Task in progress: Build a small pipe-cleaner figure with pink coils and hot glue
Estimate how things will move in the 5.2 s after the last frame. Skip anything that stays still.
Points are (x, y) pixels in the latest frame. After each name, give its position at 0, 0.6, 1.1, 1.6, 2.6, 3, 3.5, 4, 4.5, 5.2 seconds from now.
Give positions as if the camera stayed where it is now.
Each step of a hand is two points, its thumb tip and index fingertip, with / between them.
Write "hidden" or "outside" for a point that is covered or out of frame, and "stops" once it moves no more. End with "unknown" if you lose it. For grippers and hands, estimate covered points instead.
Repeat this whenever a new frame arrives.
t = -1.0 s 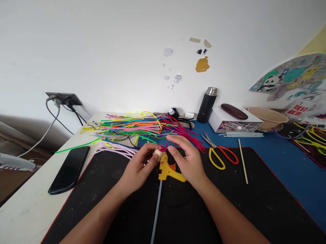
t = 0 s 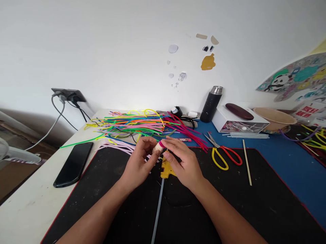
cream pipe-cleaner figure with pink coil: (159, 147) (170, 160) (179, 170) (177, 172) (178, 173) (177, 166) (180, 171) (180, 170) (164, 148) (161, 149)
left hand: (161, 149)/(157, 145) (169, 165)/(171, 161) (175, 175)/(182, 173) (176, 174)/(183, 174) (176, 174)/(182, 173) (173, 169)/(178, 168) (177, 174)/(184, 174) (177, 173)/(181, 169) (162, 148)/(165, 139) (164, 151)/(164, 140)
right hand: (164, 153)/(158, 142) (182, 142)/(172, 130) (185, 143)/(168, 133) (181, 144)/(166, 134) (181, 144)/(165, 135) (194, 135)/(173, 131) (188, 136)/(169, 134) (189, 134)/(170, 134) (170, 144)/(166, 141) (169, 146)/(165, 148)

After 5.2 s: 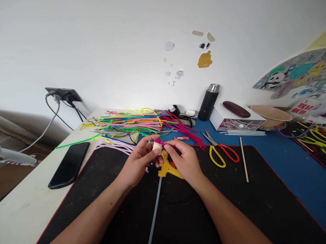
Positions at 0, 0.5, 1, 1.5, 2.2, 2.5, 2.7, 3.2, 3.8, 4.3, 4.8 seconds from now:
cream pipe-cleaner figure with pink coil: (157, 147) (156, 148) (156, 147) (156, 147) (157, 149) (158, 150) (159, 152) (160, 153) (159, 151) (160, 153) (162, 154)
left hand: (161, 149)/(160, 138) (161, 149)/(158, 142) (160, 149)/(156, 142) (160, 149)/(156, 141) (160, 151)/(158, 143) (162, 153)/(159, 144) (163, 155)/(160, 146) (163, 156)/(162, 147) (162, 154)/(159, 146) (163, 157)/(162, 147) (165, 159)/(164, 148)

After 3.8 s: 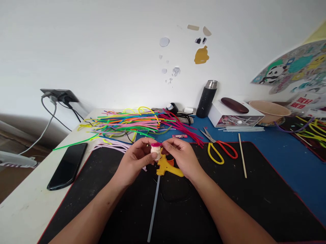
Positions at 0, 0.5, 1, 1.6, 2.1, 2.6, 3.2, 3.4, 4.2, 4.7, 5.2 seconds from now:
left hand: (159, 153)/(156, 145) (160, 156)/(159, 146) (161, 157)/(161, 147) (162, 155)/(164, 149) (160, 152)/(161, 146) (162, 152)/(160, 144) (156, 150)/(156, 142) (155, 151)/(156, 143) (149, 152)/(156, 142) (153, 152)/(154, 141) (153, 147)/(157, 140)
right hand: (162, 142)/(162, 147) (161, 143)/(161, 147) (159, 144)/(162, 141) (161, 144)/(161, 146) (161, 144)/(163, 143) (162, 144)/(160, 144) (163, 144)/(162, 149) (160, 145)/(161, 149) (160, 144)/(164, 154) stops

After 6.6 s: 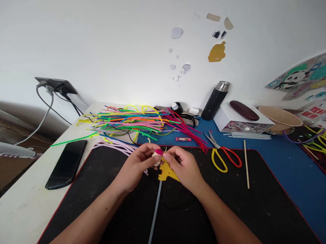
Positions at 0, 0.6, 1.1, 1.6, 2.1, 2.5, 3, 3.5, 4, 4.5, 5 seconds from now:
left hand: (162, 155)/(160, 151) (163, 156)/(161, 153) (163, 156)/(161, 153) (165, 160)/(161, 152) (164, 159)/(162, 152) (163, 157)/(162, 154) (162, 155)/(160, 155) (167, 166)/(161, 154) (166, 165)/(161, 153) stops
right hand: (164, 154)/(165, 160) (164, 153)/(166, 160) (164, 153)/(167, 160) (165, 152)/(167, 159) (164, 153)/(167, 161) (163, 153)/(166, 160) (163, 154)/(166, 161) (163, 153)/(166, 160) (164, 153)/(167, 160) (164, 153)/(164, 154) (164, 153)/(159, 151)

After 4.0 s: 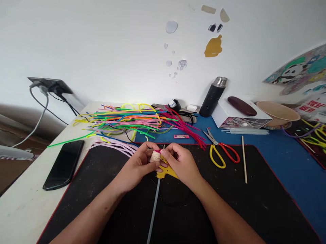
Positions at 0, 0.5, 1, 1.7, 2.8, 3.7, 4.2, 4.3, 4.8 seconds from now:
left hand: (163, 162)/(158, 151) (162, 162)/(159, 152) (162, 161)/(158, 153) (161, 158)/(156, 144) (161, 156)/(162, 148) (161, 154)/(159, 148) stops
right hand: (161, 151)/(165, 157) (161, 151)/(162, 152) (161, 151)/(156, 149) (162, 150)/(158, 148) (162, 151)/(159, 148) (163, 151)/(164, 155) stops

